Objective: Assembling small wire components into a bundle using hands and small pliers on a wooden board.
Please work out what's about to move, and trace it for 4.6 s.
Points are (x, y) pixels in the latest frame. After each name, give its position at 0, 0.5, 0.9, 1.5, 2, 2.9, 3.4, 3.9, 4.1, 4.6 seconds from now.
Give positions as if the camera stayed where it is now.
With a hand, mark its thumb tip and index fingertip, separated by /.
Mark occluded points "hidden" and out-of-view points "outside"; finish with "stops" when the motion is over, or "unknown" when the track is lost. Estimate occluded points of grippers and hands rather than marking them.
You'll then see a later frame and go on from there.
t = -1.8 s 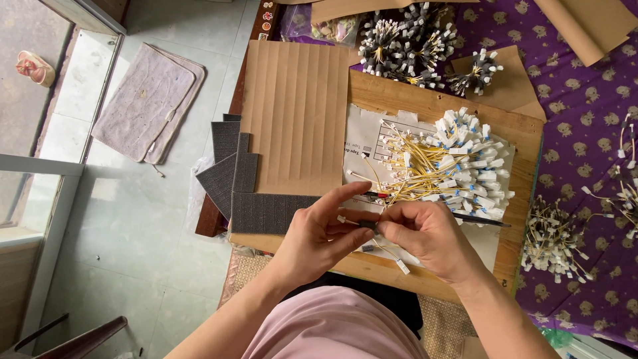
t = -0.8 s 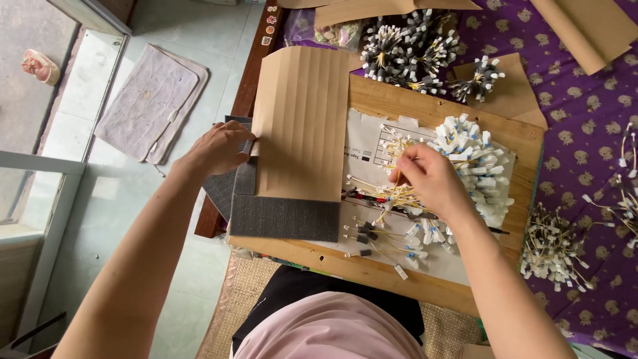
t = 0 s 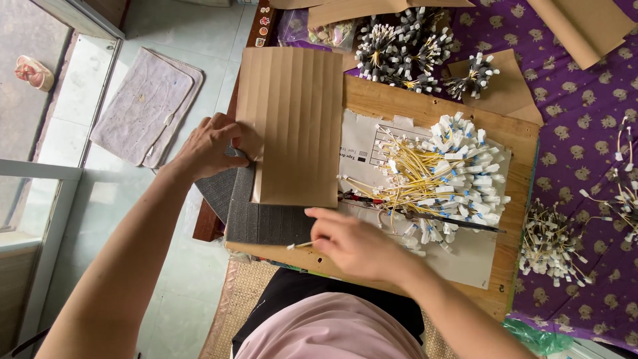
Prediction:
brown backing sheet with dark foam pads: (288, 145) (272, 165) (263, 166) (263, 166) (263, 166) (263, 166) (263, 166) (264, 168) (263, 169) (257, 168)
yellow wire with white connectors: (317, 241) (329, 238) (369, 187) (370, 187) (370, 188) (359, 227) (380, 232) hidden hidden hidden
small dark foam square: (235, 152) (230, 138) (309, 201) (361, 203) (364, 201) (350, 230) hidden hidden hidden hidden
yellow wire with white connectors: hidden hidden hidden hidden hidden hidden hidden hidden (378, 166) (428, 136)
left hand: (249, 162)/(236, 147) (232, 150)/(220, 146) (306, 211)/(306, 201) (361, 207)/(356, 211) (356, 209)/(368, 232) (346, 232)/(340, 178) (369, 233)/(371, 221) (234, 218)/(237, 187) (232, 218)/(235, 191) (238, 222)/(226, 209)
right hand: (317, 241)/(318, 246) (329, 241)/(330, 244) (362, 199)/(360, 195) (376, 206)/(367, 195) (380, 196)/(376, 197) (368, 224)/(367, 231) (377, 175)/(373, 181) (358, 181)/(359, 189) (377, 164)/(370, 168) (435, 126)/(430, 121)

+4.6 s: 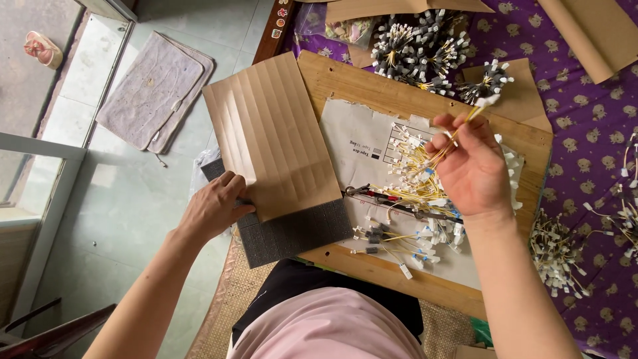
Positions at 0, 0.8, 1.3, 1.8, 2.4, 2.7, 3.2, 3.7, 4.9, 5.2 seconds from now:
brown backing sheet with dark foam pads: (275, 158) (287, 159) (291, 163) (298, 158) (298, 158) (298, 158) (294, 160) (295, 162) (304, 160) (314, 128)
yellow wire with white connectors: (454, 137) (481, 129) (484, 125) (515, 117) (405, 184) (385, 194) stops
small dark foam square: (242, 200) (282, 183) (325, 136) (376, 118) (338, 122) (286, 149) (322, 191) (354, 203) (309, 119) (352, 83)
left hand: (251, 211)/(240, 197) (284, 193)/(271, 186) (330, 181)/(316, 150) (378, 162)/(365, 133) (359, 171)/(333, 134) (300, 181)/(279, 158) (319, 226)/(312, 196) (354, 217)/(342, 207) (309, 150)/(301, 126) (344, 113)/(342, 88)
right hand: (462, 127)/(457, 122) (491, 121)/(483, 116) (490, 120)/(476, 106) (529, 115)/(509, 104) (401, 187)/(388, 180) (391, 200)/(386, 196) (389, 200)/(381, 188) (390, 201)/(382, 189) (394, 208)/(381, 187) (397, 209)/(382, 187)

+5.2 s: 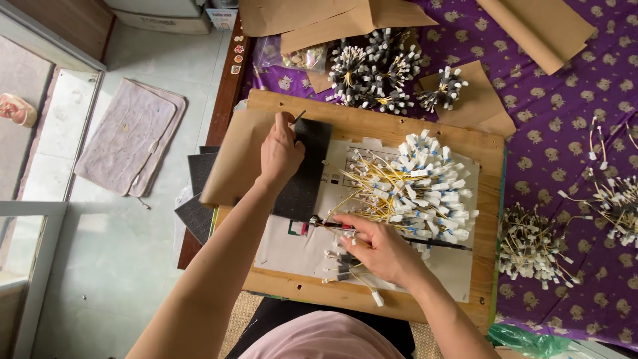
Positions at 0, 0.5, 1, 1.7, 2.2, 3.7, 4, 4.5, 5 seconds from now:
brown backing sheet with dark foam pads: (269, 165) (289, 153) (280, 158) (282, 162) (285, 159) stops
yellow wire with white connectors: (337, 229) (338, 226) (338, 229) (338, 228) (336, 228) (335, 226) (335, 225) (337, 222) (330, 260)
small dark foam square: (299, 117) (318, 104) (316, 110) (325, 104) (309, 101) (331, 241) (331, 235) (332, 229) (324, 263)
left hand: (297, 145)/(291, 123) (326, 132)/(313, 110) (316, 134)/(309, 117) (331, 146)/(319, 112) (323, 134)/(307, 110) (328, 251)/(320, 259) (328, 245)/(322, 252) (334, 242)/(334, 256) (301, 244)/(335, 254)
right hand: (349, 240)/(334, 219) (346, 241)/(333, 222) (342, 241)/(336, 218) (350, 238)/(336, 222) (348, 238)/(336, 223) (345, 237)/(331, 220) (342, 236)/(331, 220) (349, 231)/(342, 229) (342, 266)/(342, 264)

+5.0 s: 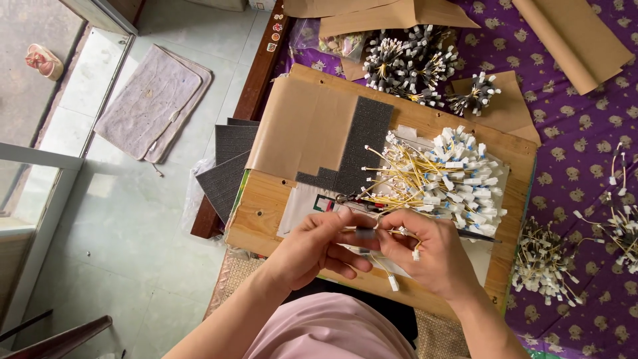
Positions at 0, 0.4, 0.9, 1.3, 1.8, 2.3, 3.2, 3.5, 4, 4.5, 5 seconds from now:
yellow wire with white connectors: (371, 231) (361, 236) (360, 243) (374, 235) hidden hidden hidden hidden hidden hidden hidden
yellow wire with white connectors: hidden hidden hidden hidden (366, 202) (366, 204) (369, 203) (368, 202) (369, 202) (371, 199) (376, 226)
small dark foam square: (328, 174) (328, 174) (328, 174) (328, 174) (328, 174) (328, 174) (329, 175) (341, 193) (366, 209) (371, 207) (373, 232)
left hand: (347, 210)/(375, 227) (352, 235)/(359, 212) (363, 253)/(361, 202) (359, 238)/(364, 227) (354, 198)/(354, 194) (348, 195)/(349, 195) (332, 185)/(327, 167) (343, 204)/(331, 167) (364, 216)/(336, 176) (348, 203)/(329, 182) (366, 226)/(374, 221)
right hand: (381, 239)/(381, 237) (374, 248)/(371, 245) (369, 240)/(367, 250) (429, 213)/(413, 207) (376, 209)/(366, 212) (376, 204)/(375, 201) (380, 211)/(378, 206) (381, 212)/(375, 206) (382, 212)/(374, 205) (379, 208)/(378, 210) (385, 229)/(384, 229)

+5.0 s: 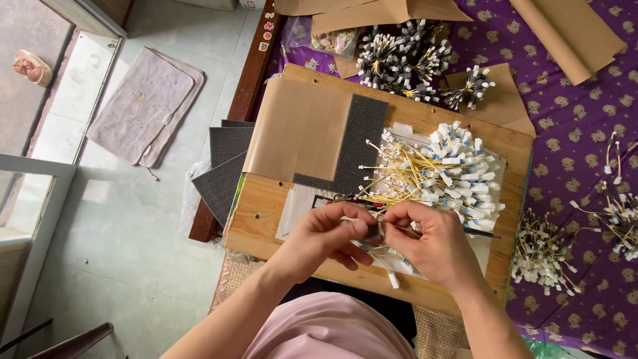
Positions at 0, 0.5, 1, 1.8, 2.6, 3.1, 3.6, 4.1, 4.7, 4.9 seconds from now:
yellow wire with white connectors: (374, 225) (366, 216) (369, 230) (356, 237) hidden hidden hidden hidden hidden hidden
small dark foam square: (372, 231) (365, 214) (366, 231) (349, 236) hidden hidden hidden hidden hidden hidden
yellow wire with white connectors: hidden hidden hidden (361, 197) (367, 203) (365, 200) (364, 201) (367, 199) (372, 226) (367, 225)
small dark foam square: hidden (300, 178) (300, 178) hidden (303, 181) (337, 207) (362, 203) (362, 205) (369, 233) (363, 225)
left hand: (364, 226)/(372, 221) (335, 194)/(354, 184) (372, 238)/(366, 200) (341, 187)/(342, 186) (313, 194)/(300, 185) (337, 222)/(331, 172) (364, 212)/(340, 172) (366, 201)/(324, 166) (361, 232)/(366, 222) (367, 236)/(362, 199)
right hand: (384, 228)/(382, 228) (375, 224)/(372, 224) (373, 228)/(370, 229) (361, 205)/(356, 190) (372, 209)/(371, 201) (373, 209)/(369, 204) (375, 210)/(368, 204) (375, 209)/(370, 204) (378, 224)/(376, 225) (378, 226)/(374, 229)

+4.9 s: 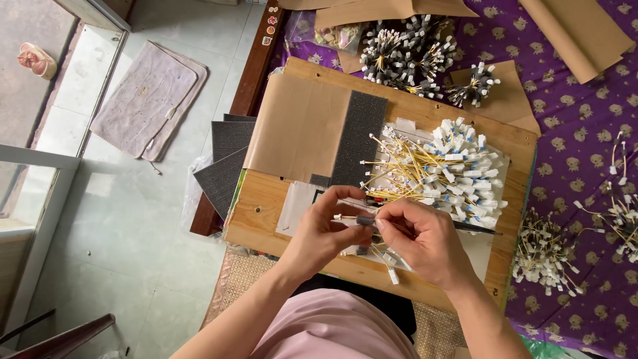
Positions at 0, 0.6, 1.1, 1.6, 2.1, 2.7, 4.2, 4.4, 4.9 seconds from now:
yellow wire with white connectors: hidden hidden hidden (394, 147) (390, 179) (371, 198) (366, 217) (364, 221) (370, 232)
small dark foam square: (320, 181) (320, 181) (320, 181) (320, 181) (321, 182) (359, 209) (364, 218) (363, 216) hidden
left hand: (369, 232)/(364, 195) (367, 242)/(360, 186) (360, 234)/(353, 216) (319, 191)/(320, 172) (326, 179)/(314, 194) (359, 217)/(357, 213) (365, 225)/(360, 190) (335, 194)/(355, 187) (368, 241)/(370, 200)
right hand: (380, 222)/(375, 225) (375, 229)/(374, 234) (394, 192)/(382, 190) (405, 148)/(396, 138) (392, 183)/(387, 181) (378, 206)/(368, 198) (377, 227)/(374, 227) (379, 224)/(372, 227) (376, 235)/(373, 239)

